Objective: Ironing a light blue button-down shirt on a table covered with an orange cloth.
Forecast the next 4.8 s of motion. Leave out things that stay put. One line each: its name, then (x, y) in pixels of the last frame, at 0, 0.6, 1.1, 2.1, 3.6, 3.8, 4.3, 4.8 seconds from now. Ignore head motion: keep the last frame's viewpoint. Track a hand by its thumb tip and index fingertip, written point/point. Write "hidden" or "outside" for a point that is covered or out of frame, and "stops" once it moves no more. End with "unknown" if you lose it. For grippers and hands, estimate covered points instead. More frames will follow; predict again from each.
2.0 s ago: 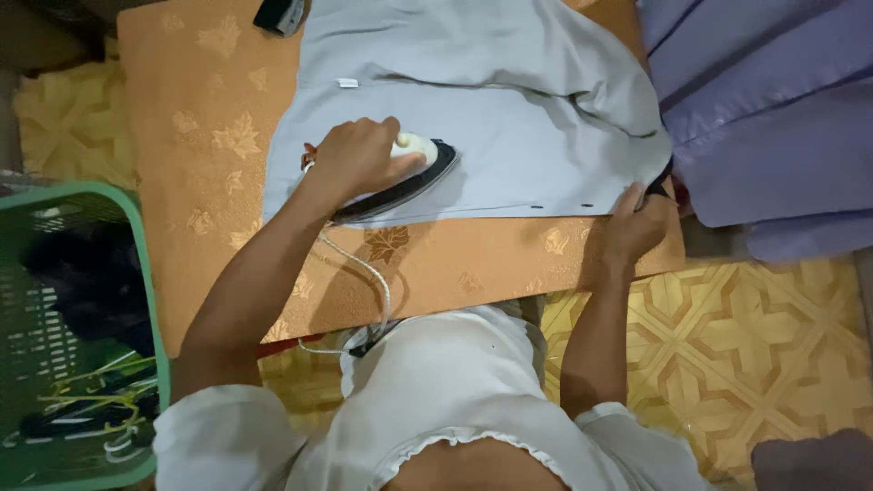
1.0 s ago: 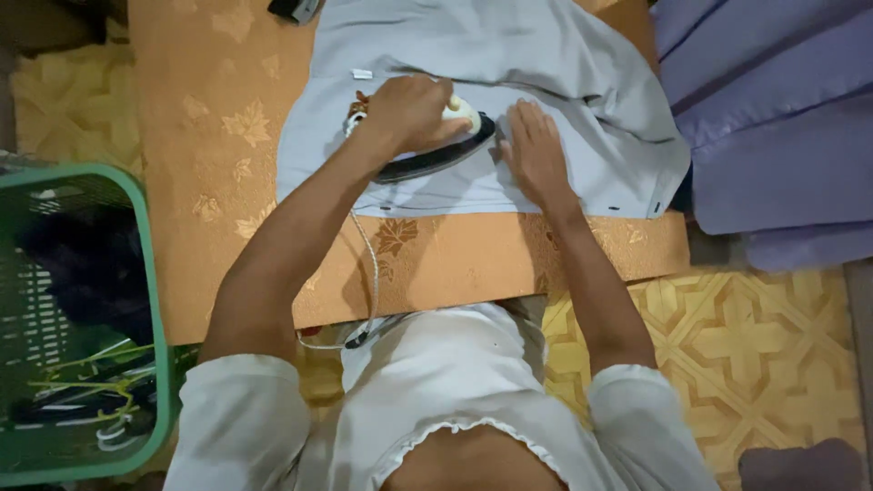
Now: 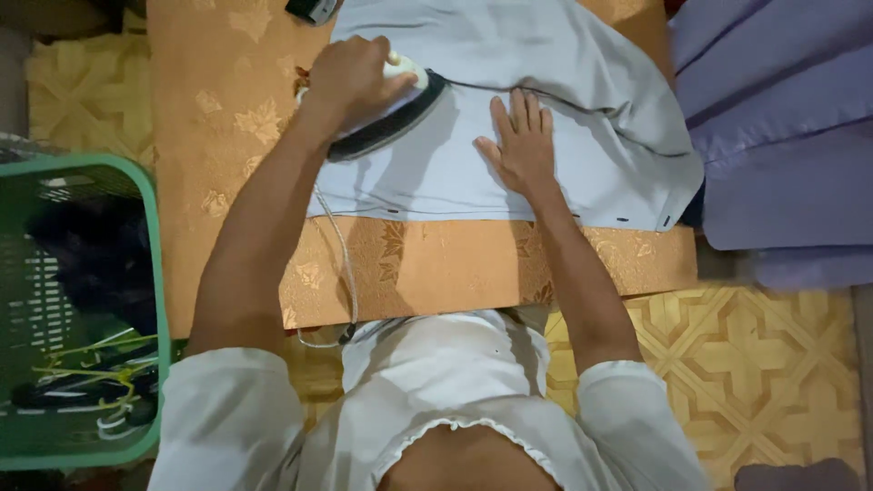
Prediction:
white and black clothes iron: (382, 102) (323, 119) (315, 160) (414, 131) (191, 111) (191, 115) (188, 125) (188, 125)
light blue button-down shirt: (491, 109) (491, 109) (491, 109) (491, 109) (491, 109) (491, 109) (477, 126) (475, 129)
left hand: (411, 74)/(380, 54) (343, 94)/(310, 75) (333, 136)/(299, 118) (452, 119)/(429, 97) (176, 131)/(165, 131) (184, 135)/(160, 136) (312, 221)/(294, 204) (275, 206)/(281, 198)
right hand: (479, 138)/(498, 97) (489, 126)/(525, 92) (440, 202)/(443, 174) (418, 230)/(414, 217) (410, 226)/(405, 216) (409, 225)/(405, 218) (405, 221)/(410, 222) (403, 219)/(407, 221)

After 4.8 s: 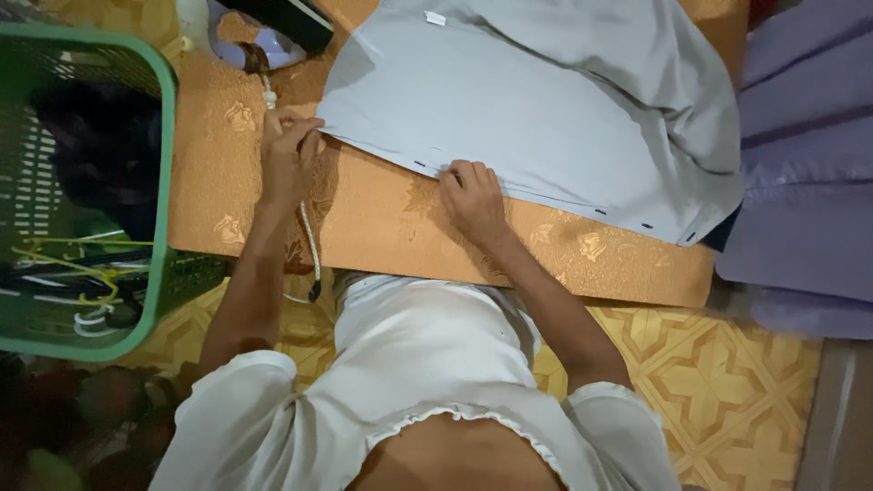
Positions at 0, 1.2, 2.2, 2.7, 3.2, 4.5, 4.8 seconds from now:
light blue button-down shirt: (540, 104) (539, 104) (542, 99) (540, 102) (553, 91) stops
left hand: (315, 130)/(324, 124) (320, 129)/(315, 117) (308, 133)/(310, 127) (362, 155)/(364, 142) (373, 180)/(345, 135) (399, 196)/(372, 144) (411, 201)/(394, 145)
right hand: (444, 178)/(447, 180) (441, 161)/(444, 162) (477, 142)/(473, 146) (467, 157)/(466, 158) (492, 206)/(504, 190) (508, 232)/(556, 194) (468, 232)/(498, 184)

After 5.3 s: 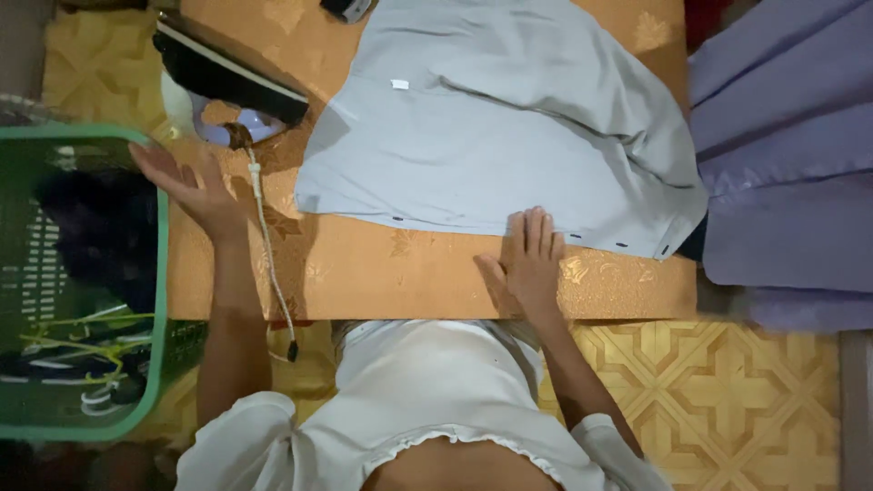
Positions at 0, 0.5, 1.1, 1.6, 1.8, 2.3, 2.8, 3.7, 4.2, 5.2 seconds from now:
white and black clothes iron: (225, 85) (230, 86) (300, 105) (372, 176) (406, 176) (392, 166) (450, 167) (457, 153) (415, 165) (430, 159)
left hand: (209, 156)/(139, 149) (205, 123)/(199, 113) (294, 117)/(258, 96) (392, 183)/(369, 154) (430, 185)/(406, 154) (418, 172)/(390, 143) (483, 171)/(459, 141) (490, 150)/(466, 123) (448, 159)/(417, 140) (466, 152)/(434, 129)
right hand: (479, 256)/(518, 215) (487, 260)/(527, 222) (465, 252)/(489, 207) (465, 254)/(499, 209) (471, 251)/(506, 209) (507, 244)/(555, 210) (494, 233)/(534, 195) (539, 211)/(581, 184) (599, 221)/(644, 205) (611, 221)/(649, 207)

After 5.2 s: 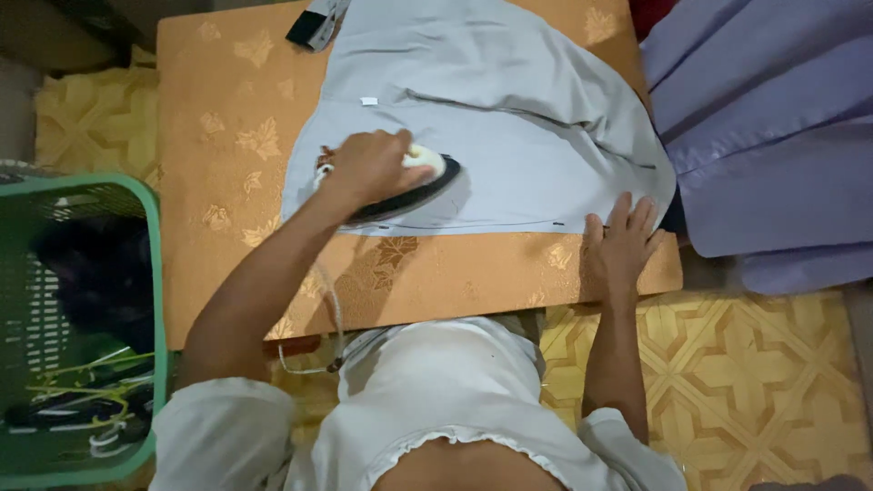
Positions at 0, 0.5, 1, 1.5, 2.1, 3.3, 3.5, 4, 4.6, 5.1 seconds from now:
white and black clothes iron: (396, 181) (436, 155) (460, 148) (484, 127) (524, 143) (528, 150) (498, 154) (358, 154) (445, 131) (338, 144)
light blue button-down shirt: (477, 120) (477, 120) (477, 120) (477, 120) (494, 90) (491, 99) (501, 92) (488, 129) (514, 128) (487, 130)
left hand: (431, 170)/(398, 151) (469, 140)/(443, 123) (498, 141)/(479, 119) (527, 116)/(507, 97) (567, 139)/(552, 120) (575, 150)/(555, 132) (541, 154)/(518, 139) (384, 131)/(353, 116) (480, 113)/(458, 91) (363, 114)/(329, 97)
right hand: (590, 215)/(627, 195) (589, 216)/(625, 194) (590, 217)/(626, 196) (600, 215)/(630, 199) (659, 209)/(685, 199) (668, 200)/(669, 209) stops

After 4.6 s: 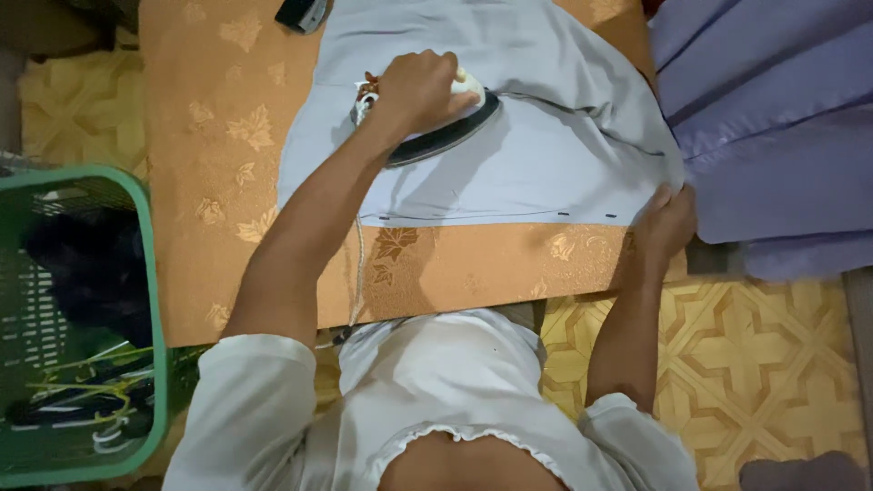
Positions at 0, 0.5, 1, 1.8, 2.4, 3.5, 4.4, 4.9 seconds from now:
white and black clothes iron: (435, 117) (321, 134) (413, 118) (453, 142) (251, 158) (119, 144) (111, 145) (111, 145)
light blue button-down shirt: (505, 112) (479, 114) (489, 112) (492, 95) (467, 117) (462, 116) (477, 110) (473, 135)
left hand: (471, 97)/(448, 75) (350, 101)/(315, 84) (449, 95)/(424, 76) (490, 129)/(467, 110) (258, 156)/(245, 134) (154, 169)/(142, 171) (318, 210)/(313, 201) (233, 217)/(236, 217)
right hand: (668, 189)/(668, 193) (668, 188)/(667, 193) (663, 187)/(662, 194) (666, 187)/(667, 193) (664, 186)/(673, 182) (669, 202)/(668, 188) (767, 143)/(772, 141) (785, 220)/(832, 214)

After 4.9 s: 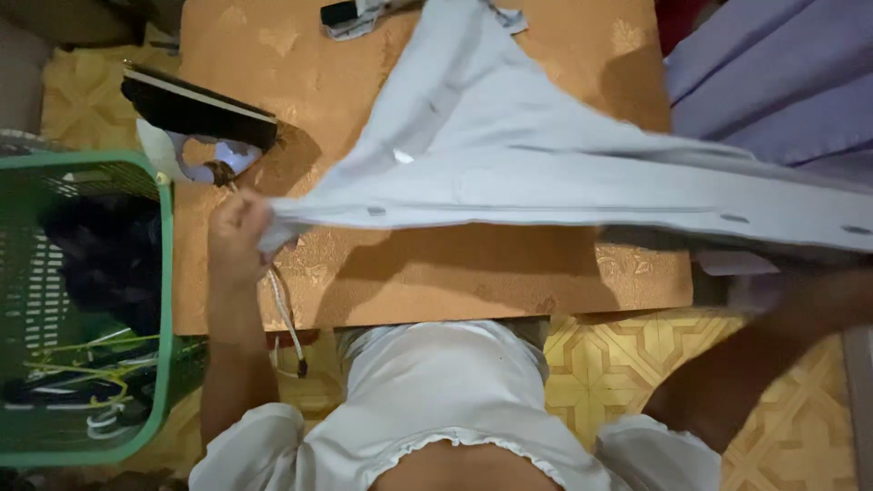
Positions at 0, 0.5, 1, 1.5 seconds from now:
light blue button-down shirt: (505, 157) (528, 177) (574, 154) (573, 111)
left hand: (269, 216)/(271, 216) (183, 76)/(188, 79) (472, 158)/(469, 148) (542, 211)/(547, 195)

